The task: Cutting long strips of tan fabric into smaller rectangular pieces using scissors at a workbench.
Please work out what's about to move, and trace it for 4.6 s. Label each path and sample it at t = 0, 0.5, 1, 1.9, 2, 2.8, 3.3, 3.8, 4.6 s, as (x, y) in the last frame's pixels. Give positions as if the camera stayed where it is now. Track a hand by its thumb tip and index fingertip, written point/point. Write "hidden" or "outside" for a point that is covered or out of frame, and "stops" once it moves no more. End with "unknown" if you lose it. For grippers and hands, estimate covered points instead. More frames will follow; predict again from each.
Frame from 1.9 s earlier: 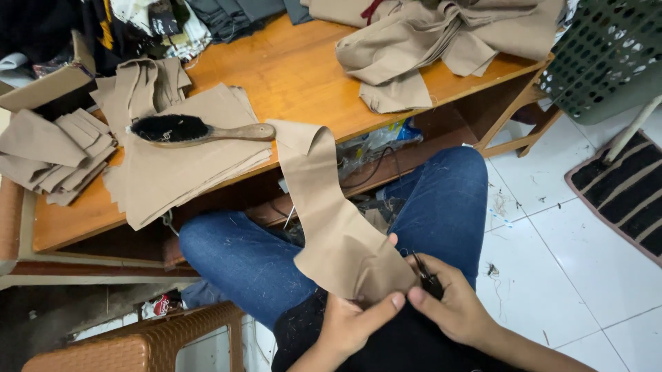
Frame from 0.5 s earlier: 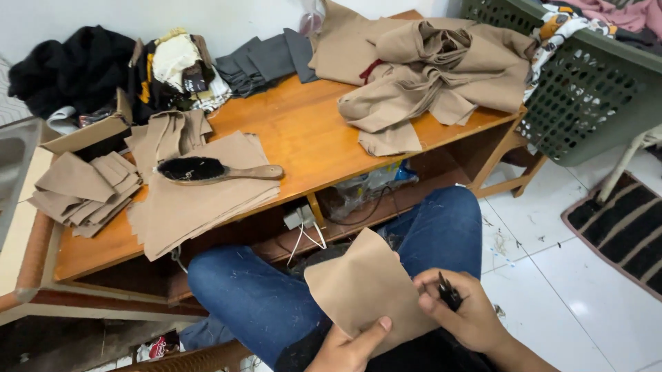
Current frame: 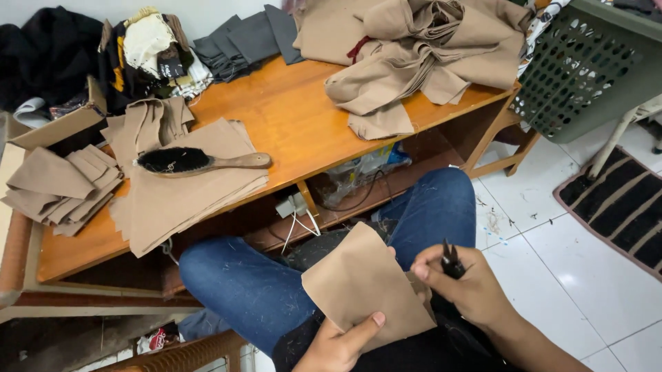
long tan fabric strip: (367, 289) (369, 290) (382, 291) (391, 284) (398, 288) (354, 275) (371, 281) (365, 280) (381, 284)
black thread snips: (451, 261) (451, 252) (467, 239) (443, 263) (447, 253) (438, 282) (435, 260) (440, 252) (439, 238)
left hand: (380, 313)/(378, 272) (385, 316)/(384, 278) (389, 328)/(389, 289) (397, 343)/(362, 270) (405, 346)/(362, 261) (370, 284)/(390, 269) (380, 294)/(378, 263) (378, 291)/(395, 271) (394, 308)/(396, 281)
right hand: (415, 268)/(413, 274) (417, 259)/(414, 267) (436, 244)/(430, 248) (431, 259)/(427, 273) (421, 255)/(416, 257) (412, 299)/(403, 282) (406, 263)/(408, 270) (414, 256)/(414, 262) (406, 244)/(405, 249)

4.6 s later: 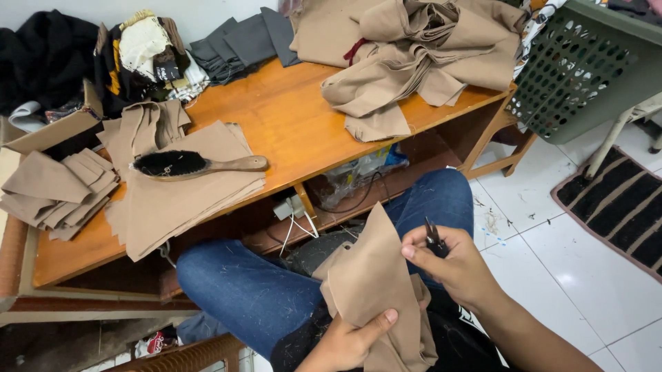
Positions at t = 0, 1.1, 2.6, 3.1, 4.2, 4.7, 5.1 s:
long tan fabric strip: (378, 287) (370, 299) (378, 308) (373, 304) (369, 313) (368, 314) (358, 307)
black thread snips: (435, 241) (439, 298) (525, 222) (427, 290) (424, 300) (438, 281) (468, 251)
left hand: (391, 312)/(393, 284) (370, 314)/(374, 277) (376, 296)/(375, 273) (365, 284)/(369, 267) (367, 296)/(353, 274) (359, 293)/(347, 274) (338, 288)/(325, 268)
right hand: (403, 248)/(402, 252) (407, 305)/(418, 314) (492, 216)/(490, 211) (397, 303)/(396, 303) (392, 309)/(395, 317) (411, 285)/(411, 293) (451, 260)/(446, 266)

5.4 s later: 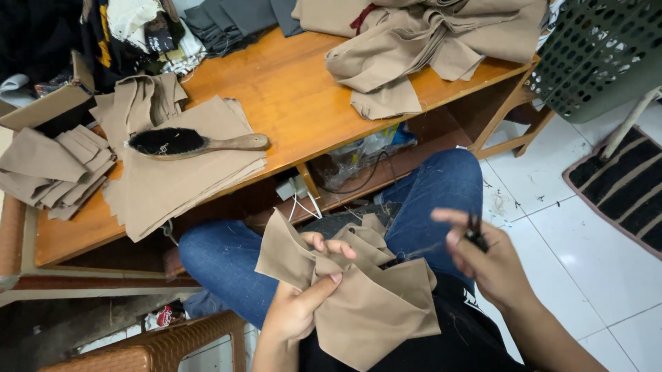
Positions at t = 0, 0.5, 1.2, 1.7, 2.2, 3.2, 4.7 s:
long tan fabric strip: (359, 295) (362, 295) (361, 292) (333, 277) (378, 278) (371, 270) (352, 267)
black thread snips: (475, 234) (446, 275) (593, 230) (429, 288) (432, 259) (444, 258) (447, 281)
left hand: (337, 273)/(322, 253) (345, 275)/(331, 255) (352, 270)/(364, 261) (303, 232)/(313, 215) (382, 275)/(392, 254) (386, 291)/(380, 250) (317, 270)/(344, 245)
right hand: (450, 238)/(436, 216) (420, 277)/(427, 293) (626, 181)/(626, 194) (404, 309)/(408, 300) (407, 255)/(416, 276) (414, 261)/(416, 272) (416, 286)/(419, 296)

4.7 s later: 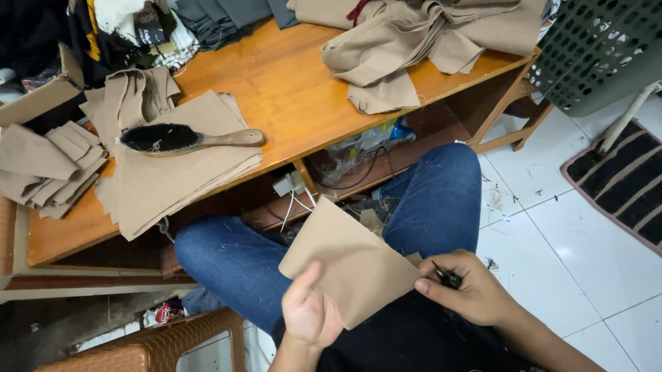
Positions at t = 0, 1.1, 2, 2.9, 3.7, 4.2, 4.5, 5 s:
long tan fabric strip: (350, 263) (361, 268) (361, 272) (361, 271) (363, 274) (362, 274) (362, 274) (358, 270)
left hand: (315, 267)/(342, 241) (396, 289)/(397, 271) (393, 285)/(388, 271) (390, 283)/(382, 270) (394, 285)/(381, 272) (395, 285)/(383, 277) stops
right hand: (415, 283)/(418, 293) (454, 253)/(420, 275) (410, 279)/(417, 312) (413, 278)/(424, 313) (409, 276)/(424, 311) stops

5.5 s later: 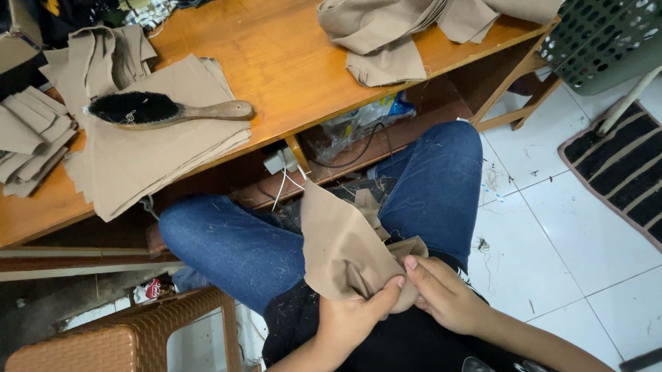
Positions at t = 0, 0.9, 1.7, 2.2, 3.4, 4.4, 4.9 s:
long tan fabric strip: (357, 256) (363, 257) (367, 256) (369, 257) (372, 256) stops
left hand: (397, 277)/(381, 264) (400, 273)/(386, 252) (395, 262)/(392, 243) (403, 264)/(394, 241) (407, 266)/(394, 241) (418, 273)/(402, 235) (418, 273)/(402, 234)
right hand: (406, 260)/(410, 298) (408, 256)/(411, 294) (410, 253)/(388, 281) (409, 251)/(400, 285) (411, 249)/(397, 287) (413, 245)/(416, 292) (416, 244)/(413, 294)

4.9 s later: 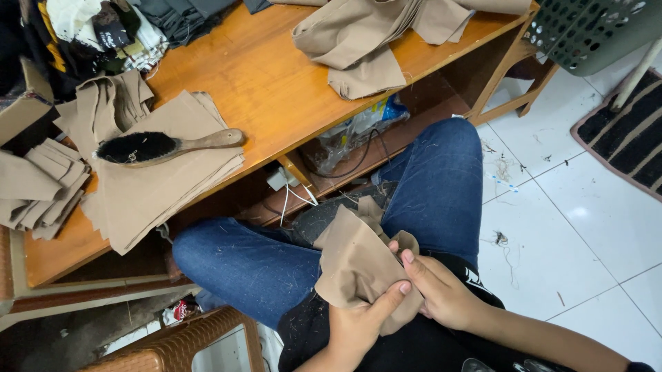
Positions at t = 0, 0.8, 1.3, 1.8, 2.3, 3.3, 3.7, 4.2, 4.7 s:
long tan fabric strip: (365, 269) (366, 268) (368, 267) (368, 267) (368, 269) (349, 284) stops
black thread snips: hidden (405, 266) hidden hidden hidden (414, 285) (404, 283) hidden hidden
left hand: (404, 283)/(387, 245) (406, 285)/(388, 246) (407, 287)/(390, 245) (409, 287)/(390, 245) (409, 289)/(390, 248) (366, 277)/(349, 234) (368, 279)/(351, 246) (372, 280)/(352, 244) (371, 277)/(348, 241)
right hand: (404, 254)/(408, 303) (406, 250)/(410, 302) (405, 247)/(408, 296) (407, 247)/(409, 290) (407, 246)/(403, 289) (388, 289)/(401, 299) (401, 264)/(395, 296) (394, 265)/(384, 300) (394, 263)/(388, 299)

